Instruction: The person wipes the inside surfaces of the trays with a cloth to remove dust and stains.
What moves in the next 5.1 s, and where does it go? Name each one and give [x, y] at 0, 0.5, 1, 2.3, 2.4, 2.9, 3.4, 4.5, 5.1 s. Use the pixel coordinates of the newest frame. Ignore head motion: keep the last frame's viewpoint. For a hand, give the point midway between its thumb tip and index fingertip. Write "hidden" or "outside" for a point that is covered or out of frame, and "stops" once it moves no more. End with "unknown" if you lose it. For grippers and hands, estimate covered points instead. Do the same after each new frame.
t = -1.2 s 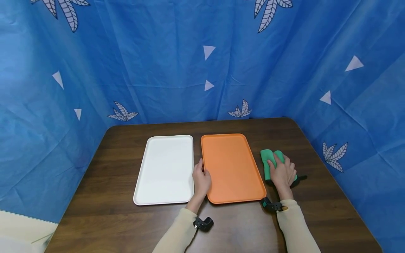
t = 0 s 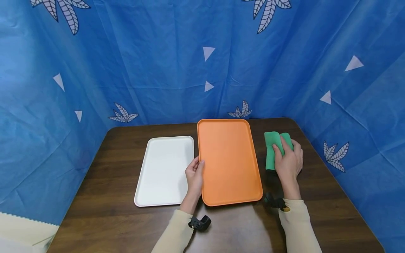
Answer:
green cloth with black trim: [279, 151] [266, 136] [255, 134] [231, 134] [228, 135] [222, 137] [227, 138] [244, 137] [231, 140]
right hand: [280, 141] [266, 123] [254, 119] [227, 119] [223, 120] [215, 122] [220, 123] [241, 122] [225, 124]

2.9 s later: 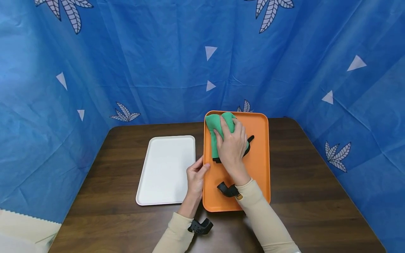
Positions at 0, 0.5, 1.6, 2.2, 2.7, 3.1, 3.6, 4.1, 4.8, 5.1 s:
orange tray: [237, 160] [233, 158] [230, 156] [231, 157] [232, 158] [231, 157] [228, 157] stops
green cloth with black trim: [225, 136] [229, 137] [246, 136] [233, 139] [219, 142] [218, 142] [216, 144] [216, 146] [226, 145] [235, 146]
right hand: [217, 122] [222, 122] [243, 122] [227, 124] [211, 129] [209, 129] [207, 132] [206, 135] [220, 133] [230, 133]

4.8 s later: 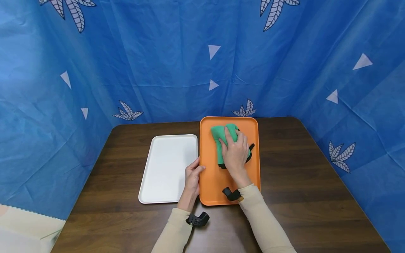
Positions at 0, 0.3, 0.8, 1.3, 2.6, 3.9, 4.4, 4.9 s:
green cloth with black trim: [228, 145] [237, 145] [242, 147] [242, 148] [214, 154] [240, 154] [237, 155] [225, 157]
right hand: [222, 133] [233, 132] [239, 135] [239, 135] [205, 143] [237, 142] [233, 143] [219, 146]

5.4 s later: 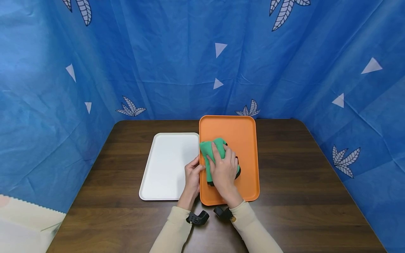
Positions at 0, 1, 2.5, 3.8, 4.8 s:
green cloth with black trim: [218, 161] [218, 162] [240, 162] [216, 165] [241, 165]
right hand: [209, 150] [210, 151] [237, 150] [208, 154] [238, 153]

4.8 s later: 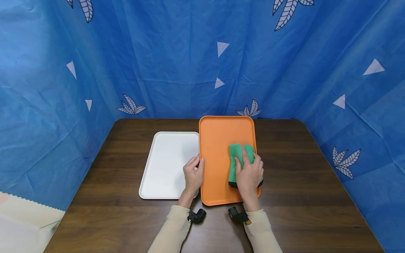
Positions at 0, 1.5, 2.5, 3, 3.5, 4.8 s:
green cloth with black trim: [242, 165] [219, 171] [229, 172] [245, 172] [244, 172] [219, 183]
right hand: [239, 153] [212, 160] [222, 160] [242, 161] [242, 161] [211, 173]

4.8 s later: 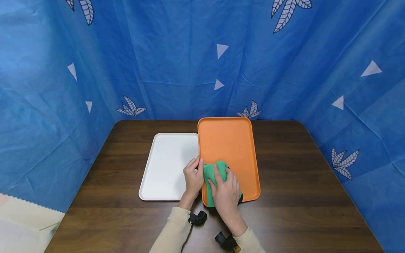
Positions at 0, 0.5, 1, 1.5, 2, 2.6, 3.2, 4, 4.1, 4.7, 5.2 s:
green cloth with black trim: [219, 183] [225, 183] [241, 180] [244, 180] [238, 184] [222, 189] [220, 190] [246, 188] [248, 188] [246, 190] [236, 194]
right hand: [211, 174] [217, 172] [236, 169] [241, 169] [234, 173] [214, 179] [210, 181] [239, 177] [241, 177] [241, 179] [230, 183]

